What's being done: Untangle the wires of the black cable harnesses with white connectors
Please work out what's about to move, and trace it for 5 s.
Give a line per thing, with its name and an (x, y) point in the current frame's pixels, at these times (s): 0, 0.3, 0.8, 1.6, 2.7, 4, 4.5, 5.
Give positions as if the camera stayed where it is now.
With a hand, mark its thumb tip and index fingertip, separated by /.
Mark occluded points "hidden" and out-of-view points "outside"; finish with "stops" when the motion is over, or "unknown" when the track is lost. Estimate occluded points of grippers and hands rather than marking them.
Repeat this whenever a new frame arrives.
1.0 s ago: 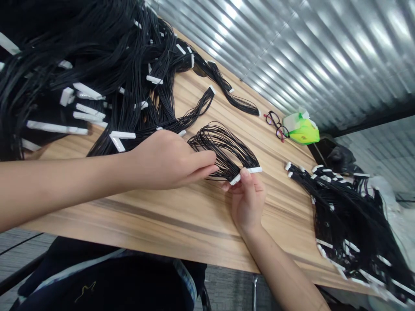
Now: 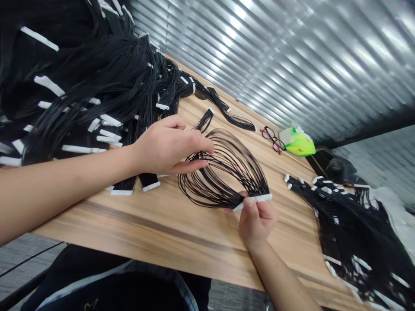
black cable harness with white connectors: (220, 166) (219, 167) (217, 169) (200, 189) (188, 208) (221, 160) stops
left hand: (203, 156)/(208, 153) (203, 144)/(208, 146) (201, 155)/(199, 155) (211, 167)/(210, 163) (213, 190)/(218, 199) (212, 183)/(220, 190) (215, 181)/(218, 186) (213, 180)/(212, 185)
right hand: (242, 198)/(233, 196) (234, 200)/(226, 201) (233, 200)/(223, 200) (224, 203)/(215, 214) (214, 208)/(208, 225) (235, 185)/(224, 192) (235, 184)/(223, 190) (231, 183)/(223, 191)

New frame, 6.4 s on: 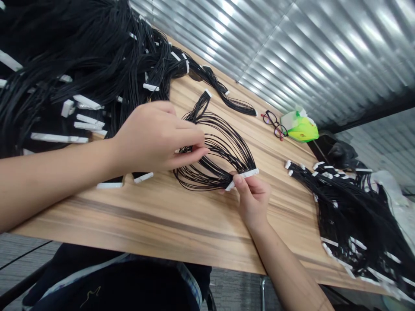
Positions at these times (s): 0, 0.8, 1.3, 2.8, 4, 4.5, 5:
black cable harness with white connectors: (217, 151) (188, 189) (182, 206) (220, 150) (215, 150) (207, 166) (207, 173)
left hand: (206, 147)/(190, 152) (210, 158)/(208, 163) (212, 182)/(206, 189) (217, 164)/(208, 175) (210, 152)/(189, 161) (207, 150)/(201, 152) (215, 161)/(215, 156)
right hand: (233, 175)/(223, 182) (215, 197)/(206, 206) (211, 213)/(203, 223) (228, 172)/(219, 184) (232, 170)/(224, 180) (226, 181)/(217, 183) (220, 189)/(212, 192)

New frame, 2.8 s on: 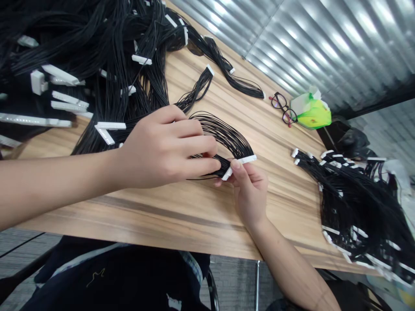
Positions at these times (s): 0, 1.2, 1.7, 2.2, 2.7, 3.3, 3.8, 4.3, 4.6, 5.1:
black cable harness with white connectors: (222, 136) (217, 135) (207, 153) (207, 161) (218, 133) (220, 133) (222, 130) (205, 154) (201, 158) (190, 178)
left hand: (218, 151)/(208, 164) (211, 137)/(186, 148) (207, 135)/(201, 138) (216, 148)/(217, 142) (214, 161)/(210, 166) (210, 151)/(214, 162) (216, 164)/(201, 162) (207, 134)/(198, 130) (209, 131)/(213, 135) (215, 151)/(219, 162)
right hand: (231, 161)/(220, 173) (236, 158)/(226, 169) (228, 170)/(218, 173) (221, 179)/(213, 182) (236, 164)/(222, 170) (233, 162)/(221, 170) (229, 161)/(218, 178) (223, 167)/(215, 180) (220, 177)/(211, 183) (215, 198)/(208, 208)

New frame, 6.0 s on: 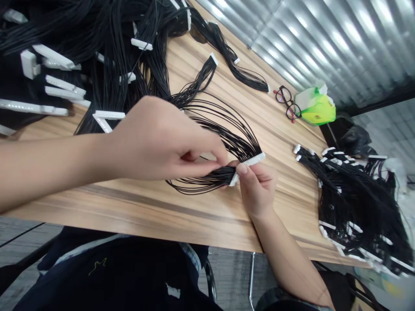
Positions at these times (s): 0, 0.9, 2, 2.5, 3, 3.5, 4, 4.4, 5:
black cable harness with white connectors: (224, 138) (215, 131) (203, 159) (193, 176) (195, 174) (218, 134) (217, 129) (229, 140) (204, 150)
left hand: (222, 158)/(219, 160) (214, 156)/(208, 157) (217, 139)/(213, 138) (228, 143)/(223, 150) (218, 158)/(221, 141) (215, 154)/(206, 160) (215, 155)/(202, 159) (222, 160)/(212, 155) (222, 138)/(173, 139)
right hand: (237, 166)/(224, 169) (225, 161)/(217, 180) (228, 175)/(216, 179) (225, 176)/(213, 183) (233, 170)/(215, 178) (232, 160)/(218, 173) (228, 162)/(219, 179) (227, 160)/(215, 177) (229, 157)/(219, 175)

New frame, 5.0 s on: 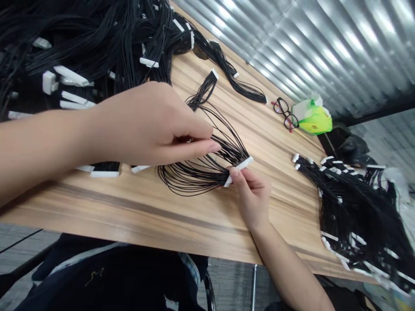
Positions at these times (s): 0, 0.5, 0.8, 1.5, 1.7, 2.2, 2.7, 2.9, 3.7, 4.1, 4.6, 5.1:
black cable harness with white connectors: (206, 160) (208, 167) (214, 146) (220, 149) (211, 165) (204, 164) (193, 176) (195, 174) (201, 179) (195, 172) (230, 136) outside
left hand: (223, 151)/(177, 149) (215, 144)/(221, 141) (208, 155)/(210, 157) (232, 186)/(183, 168) (223, 148)/(192, 154) (221, 126)/(210, 134) (221, 153)/(232, 162) (219, 149)/(229, 154) (215, 162)/(208, 172) (226, 152)/(178, 148) (206, 157)/(220, 158) outside
right hand: (230, 167)/(220, 184) (230, 167)/(219, 184) (232, 166)/(221, 181) (228, 168)/(221, 187) (231, 166)/(222, 183) (227, 173)/(217, 189) (216, 187)/(207, 197) (222, 182)/(212, 192) (221, 176)/(217, 195) (223, 166)/(214, 183) unknown

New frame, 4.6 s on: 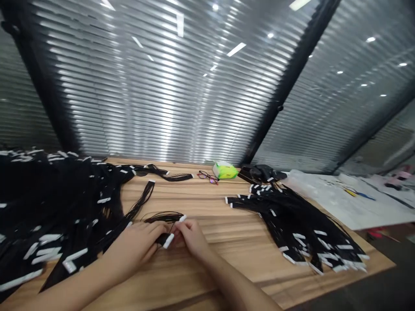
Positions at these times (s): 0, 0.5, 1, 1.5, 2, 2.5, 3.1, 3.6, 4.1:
black cable harness with white connectors: (163, 220) (241, 183) (309, 213) (294, 215) hidden hidden hidden hidden hidden
black cable harness with white connectors: (132, 214) (132, 214) (132, 214) (132, 214) (132, 214) (118, 180) (149, 192) (153, 210) (132, 213)
left hand: (153, 243)/(167, 238) (227, 159)/(221, 165) (282, 209)/(284, 201) (237, 214)/(242, 207) (108, 241)/(110, 226) (123, 188)/(118, 179) (134, 214)/(139, 212) unknown

